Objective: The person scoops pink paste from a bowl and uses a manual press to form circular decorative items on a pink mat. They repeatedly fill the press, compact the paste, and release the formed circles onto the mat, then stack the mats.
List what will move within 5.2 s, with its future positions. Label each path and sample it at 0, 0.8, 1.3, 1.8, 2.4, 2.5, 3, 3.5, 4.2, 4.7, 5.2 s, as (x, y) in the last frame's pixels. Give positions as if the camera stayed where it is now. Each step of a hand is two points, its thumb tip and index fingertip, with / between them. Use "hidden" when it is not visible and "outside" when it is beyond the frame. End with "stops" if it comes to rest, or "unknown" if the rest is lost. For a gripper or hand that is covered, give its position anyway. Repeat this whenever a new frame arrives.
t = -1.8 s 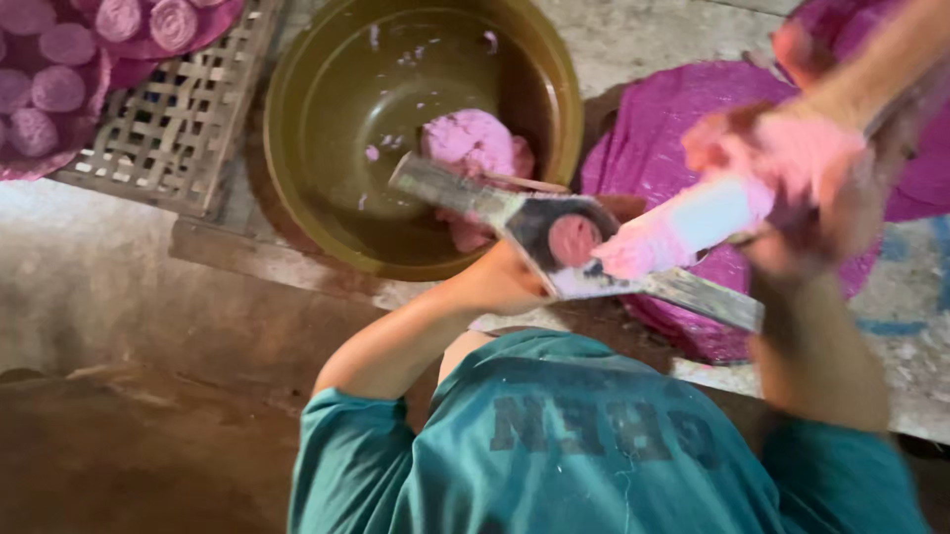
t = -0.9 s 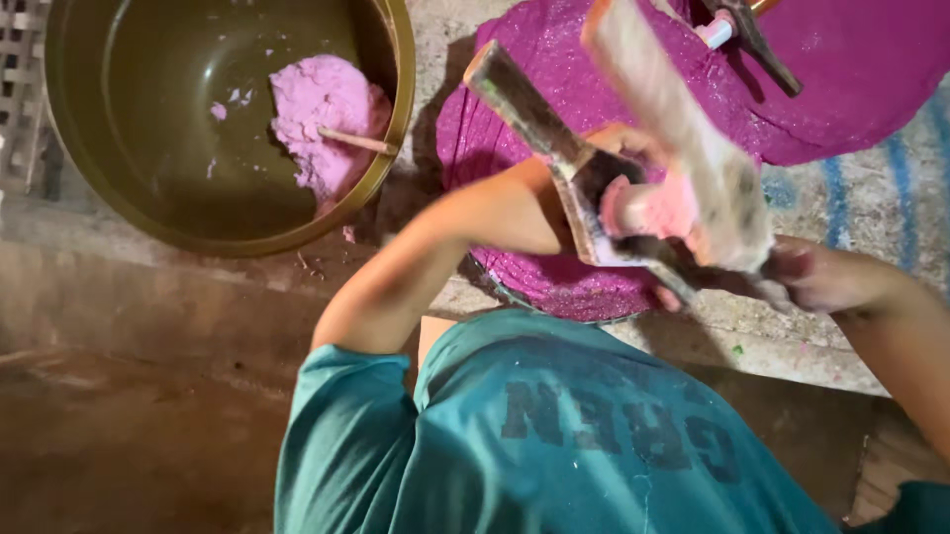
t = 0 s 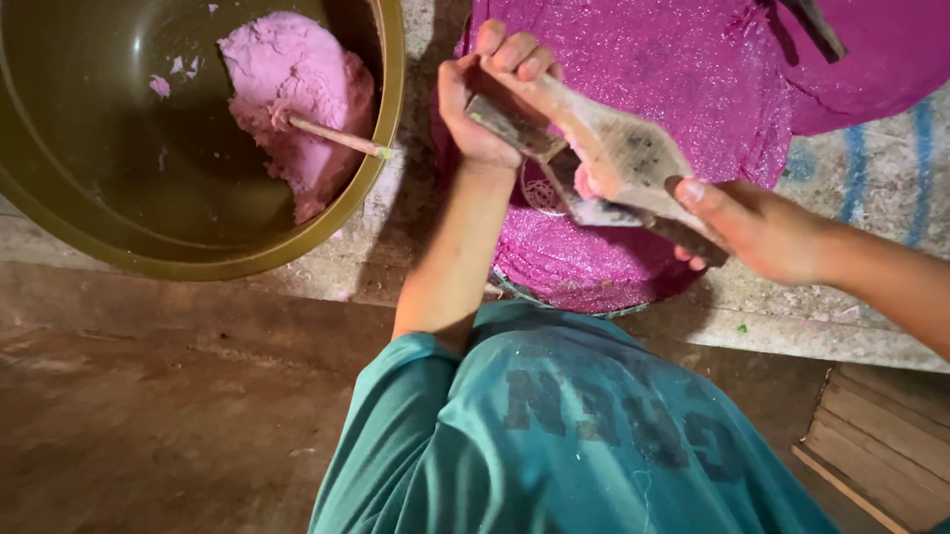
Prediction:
wooden-handled press with brass barrel: (583, 184) (593, 157) (565, 147) (756, 166) (824, 194) (820, 200) (824, 209) (835, 212) (838, 205) (761, 171) (553, 161)
wooden-handled white plunger: (631, 153) (647, 130) (629, 134) (832, 201) (882, 247) (877, 251) (874, 266) (880, 272) (893, 250) (836, 192) (606, 136)
white ring mold: (549, 181) (549, 181) (549, 181) (569, 181) stops
left hand: (458, 53)/(487, 53) (468, 7)/(507, 21) outside (563, 221)/(526, 117) (560, 233)/(534, 127) (565, 227)/(539, 139) (561, 252)/(548, 190) (569, 234)/(543, 164) (490, 118)/(427, 47) (544, 188)/(544, 146) (402, 20)/(459, 50)
right hand: (681, 180)/(676, 239) (682, 163)/(687, 224) (681, 170)/(644, 170) (818, 282)/(755, 192) (873, 319)/(788, 216) (870, 322)/(776, 228) (864, 329)/(765, 255) (869, 330)/(770, 255) (871, 312)/(777, 238) (831, 277)/(724, 219) (656, 147)/(661, 209)

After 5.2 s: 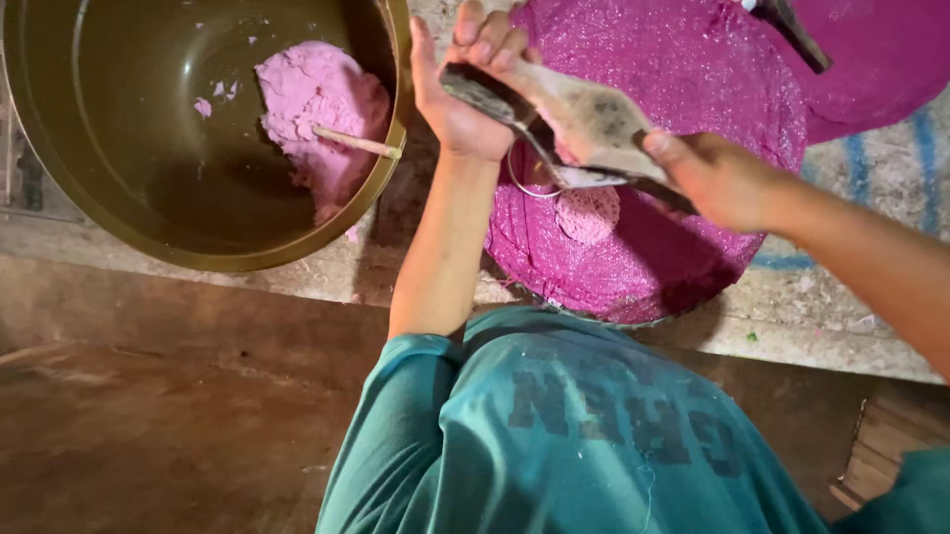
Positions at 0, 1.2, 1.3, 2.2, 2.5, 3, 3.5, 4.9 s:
wooden-handled press with brass barrel: (552, 151) (546, 131) (553, 137) (813, 140) (607, 327) (377, 470) (136, 225) (144, 221)
wooden-handled white plunger: (601, 126) (580, 106) (586, 118) (863, 130) (679, 312) (462, 510) (144, 89) (112, 112)
white ring mold: (540, 163) (540, 163) (540, 163) (568, 76) (542, 65) stops
wooden scooping stick: (356, 141) (356, 141) (356, 141) (356, 141) (356, 141) (356, 141) (356, 141) (274, 135)
left hand: (411, 22)/(461, 46) (428, 8)/(461, 39) (429, 9)/(461, 39) (568, 142)/outside (609, 320)/(667, 253) (354, 470)/(399, 423) (175, 268)/(190, 239) (149, 205)/(59, 132)
right hand: (653, 138)/(662, 201) (634, 121)/(647, 158) (628, 124)/(641, 158) (853, 240)/(759, 225) (726, 365)/(783, 289) outside/(532, 460) (200, 129)/(94, 59) (246, 143)/(276, 127)

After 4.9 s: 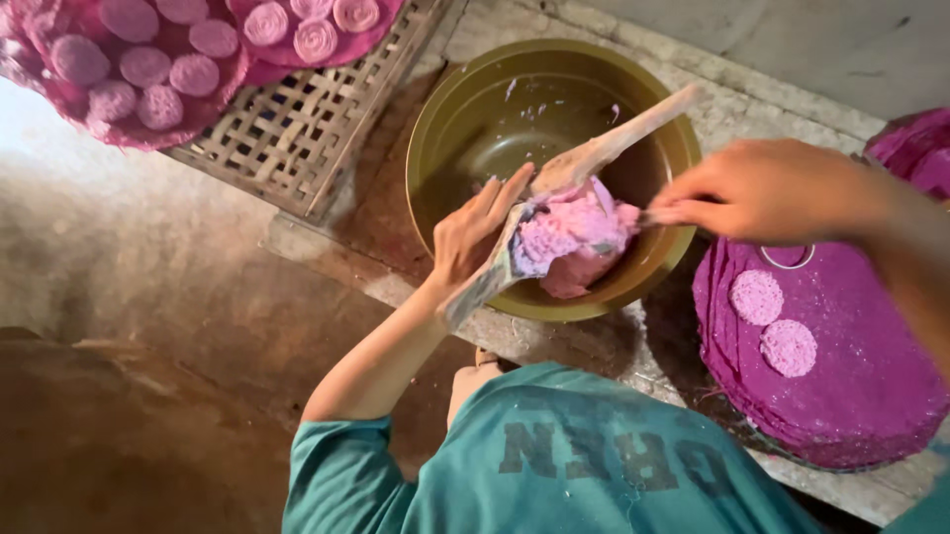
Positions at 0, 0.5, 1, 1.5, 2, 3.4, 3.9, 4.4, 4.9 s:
wooden-handled press with brass barrel: (527, 245) (518, 242) (526, 232) (529, 224) (509, 225) (431, 115) (682, 334) (777, 392) (903, 417)
wooden-handled white plunger: (572, 168) (569, 164) (581, 146) (584, 135) (582, 135) (438, 28) (933, 350) (900, 443) outside
wooden scooping stick: (646, 218) (614, 246) (590, 229) (590, 222) (608, 221) (609, 223) (655, 245) stops
round magenta mat stack: (834, 326) (834, 326) (834, 326) (834, 326) (834, 326) (834, 326) (834, 326) (834, 326) (775, 308)
left hand: (531, 234)/(520, 165) (534, 244)/(527, 179) (543, 244)/(537, 161) (547, 238)/(537, 150) (539, 213)/(546, 166) (465, 132)/(455, 108) (687, 375)/(715, 336) (778, 434)/(797, 414) (717, 236)/(701, 185)
right hand: (676, 221)/(667, 215) (672, 262)/(671, 260) (637, 266)/(639, 260) (636, 255)/(630, 228) (695, 250)/(686, 226) (618, 241)/(600, 213) outside/(868, 262) (938, 478)/(932, 383) (902, 459)/(867, 451)

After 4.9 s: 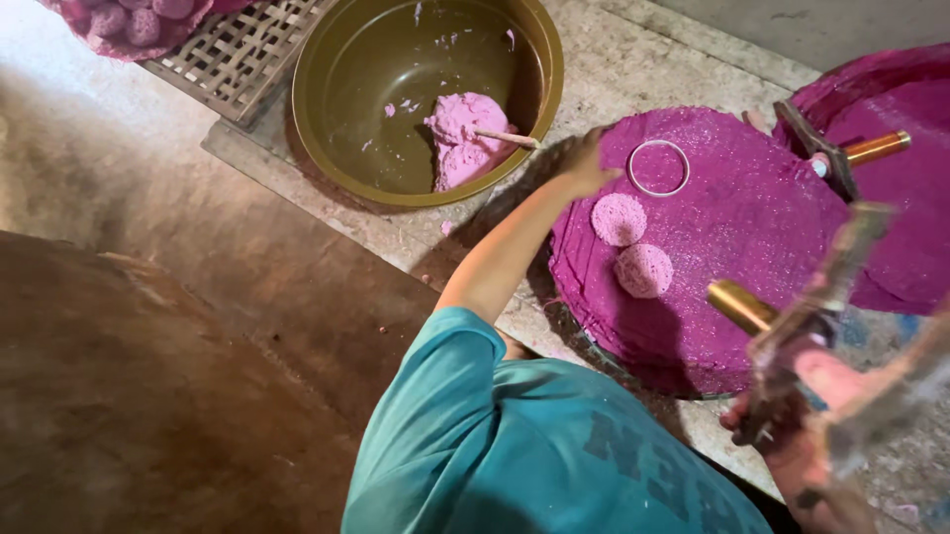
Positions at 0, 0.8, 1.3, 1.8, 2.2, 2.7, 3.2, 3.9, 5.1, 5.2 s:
wooden-handled press with brass barrel: (794, 338) (783, 284) (769, 276) (641, 297) (673, 277) (628, 255) (625, 224) (645, 234) (684, 227) (670, 233)
wooden-handled white plunger: (883, 400) (859, 329) (839, 321) (716, 292) (737, 261) (669, 240) (667, 227) (682, 236) (741, 230) (719, 228)
round magenta mat stack: (698, 249) (700, 251) (678, 252) (699, 237) stops
left hand: (626, 173)/(610, 124) (595, 282)/(601, 245) (574, 286)/(566, 279) (586, 152)/(675, 147) (619, 172)/(654, 143) (568, 148)/(589, 150) (584, 118)/(603, 133) (597, 132)/(618, 142) (627, 119)/(685, 121) (615, 99)/(660, 121)
right hand: (786, 378)/(765, 379) (811, 390)/(754, 332) (795, 383)/(741, 332) (753, 331)/(676, 353) (781, 305)/(730, 333) (711, 276)/(682, 323) (703, 263)/(690, 312) (703, 268)/(701, 316) (778, 278)/(713, 312) (750, 269)/(709, 313)

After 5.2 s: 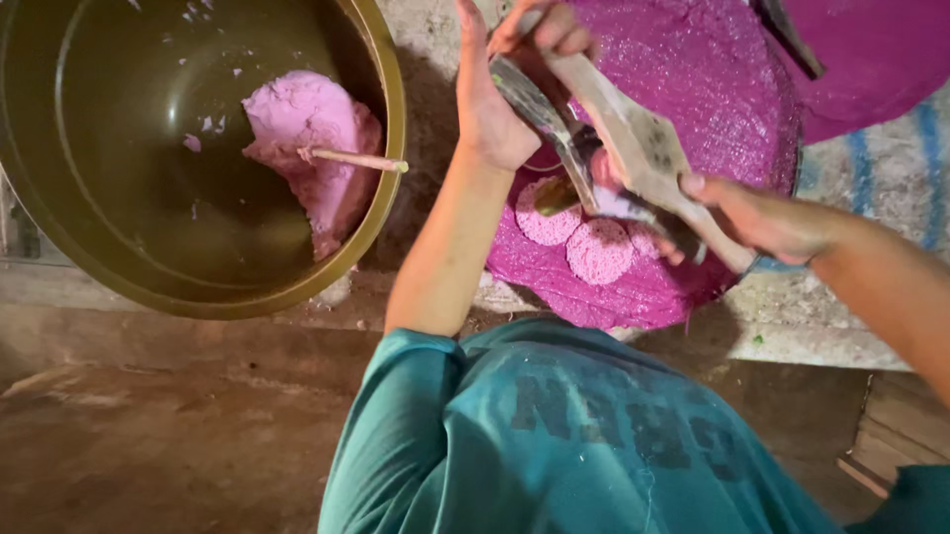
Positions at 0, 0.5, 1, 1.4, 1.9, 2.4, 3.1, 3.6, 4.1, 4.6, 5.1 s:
wooden-handled press with brass barrel: (589, 171) (541, 144) (535, 117) (564, 106) (547, 109) (792, 134) (611, 422) (279, 434) (109, 244) (131, 260) (49, 223)
wooden-handled white plunger: (647, 148) (580, 114) (566, 90) (596, 73) (587, 94) (838, 144) (693, 494) outside (69, 97) (50, 146) outside
white ring mold: (542, 141) (542, 141) (542, 141) (542, 141) (542, 141) (548, 126) (582, 31) stops
wooden scooping stick: (359, 159) (359, 159) (359, 159) (359, 159) (359, 159) (359, 159) (359, 159) (359, 159) (359, 159) (355, 205) (345, 176)
left hand: (453, 13)/(528, 29) (393, 22)/(441, 52) outside/(426, 15) outside/(454, 10) (402, 9)/outside (561, 163)/(512, 59) (616, 469)/(658, 430) (258, 425)/(289, 365) (164, 268)/(171, 244) (140, 205)/(88, 183) (59, 197)/(1, 171)
right hand: (696, 179)/(661, 229) (625, 133)/(650, 185) (607, 116)/(623, 144) (637, 96)/(654, 137) (627, 123)/(630, 142) (832, 250)/(761, 195) (742, 446)/(783, 383) outside/(383, 492) (185, 151)/(81, 52) (374, 207)/(385, 203) (335, 186)/(343, 180)

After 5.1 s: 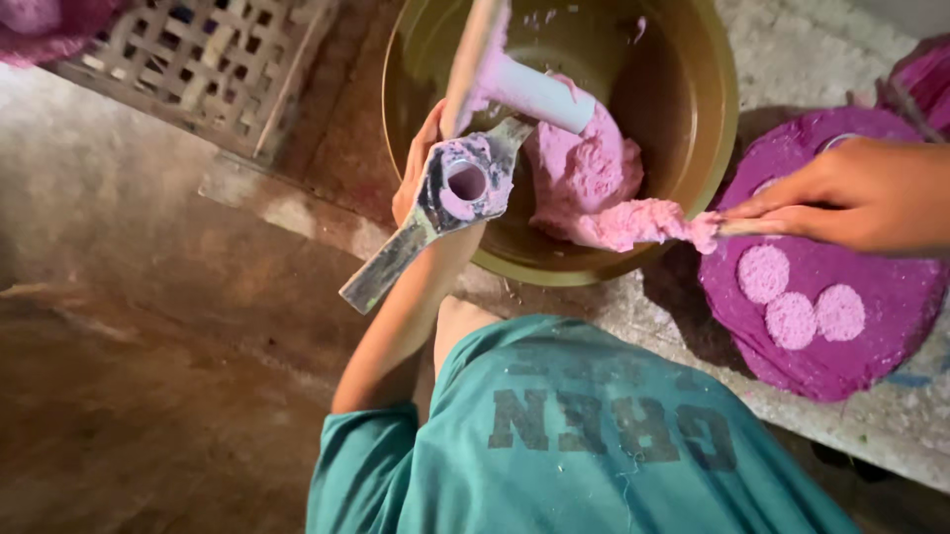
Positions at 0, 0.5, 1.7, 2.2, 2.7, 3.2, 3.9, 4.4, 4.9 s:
wooden-handled press with brass barrel: (465, 181) (531, 221) (529, 205) (513, 202) (516, 202) (491, 168) (475, 64) (664, 242) (825, 408)
wooden-handled white plunger: (475, 62) (605, 131) (613, 98) (609, 93) (610, 95) (536, 14) outside (888, 157) outside
wooden scooping stick: (705, 227) (691, 204) (594, 194) (617, 183) (591, 182) (554, 100) (550, 168) (578, 157) (578, 157)
left hand: (491, 164)/(463, 125) (545, 216)/(551, 148) (554, 205)/(556, 125) (548, 178)/(544, 132) (540, 173)/(534, 99) (523, 134)/(481, 73) (487, 75)/(456, 21) (663, 288)/(686, 243) (838, 446)/(850, 390)
right hand: (757, 238)/(716, 231) (751, 222)/(744, 224) (680, 242)/(684, 219) (732, 222)/(721, 200) (695, 227)/(692, 209) (669, 198)/(644, 130) (603, 211)/(595, 175) outside/(857, 108) (914, 485)/outside

